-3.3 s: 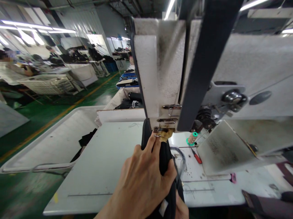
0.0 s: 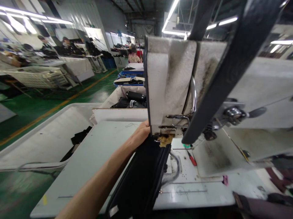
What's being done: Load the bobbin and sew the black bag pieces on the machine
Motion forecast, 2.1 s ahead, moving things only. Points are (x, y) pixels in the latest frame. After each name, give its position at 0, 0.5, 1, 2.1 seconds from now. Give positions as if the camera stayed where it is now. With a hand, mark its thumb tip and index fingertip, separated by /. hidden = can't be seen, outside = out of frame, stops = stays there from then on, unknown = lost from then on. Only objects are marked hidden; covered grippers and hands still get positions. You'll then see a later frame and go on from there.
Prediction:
small pink bobbin: (225, 180) (225, 180) hidden (194, 170)

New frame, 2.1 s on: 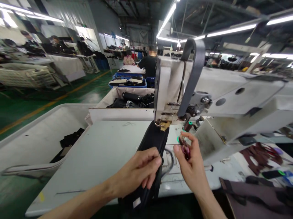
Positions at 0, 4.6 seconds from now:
left hand: (161, 155)/(156, 167) outside
right hand: (176, 148)/(179, 136) outside

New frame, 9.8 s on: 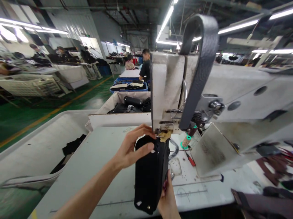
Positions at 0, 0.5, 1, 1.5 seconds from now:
black bag piece: (151, 173) (169, 176) (163, 173) (155, 170)
left hand: (153, 143)/(155, 137) (153, 136)/(154, 135) unknown
right hand: (168, 171)/(162, 182) (186, 168)/(173, 168) unknown

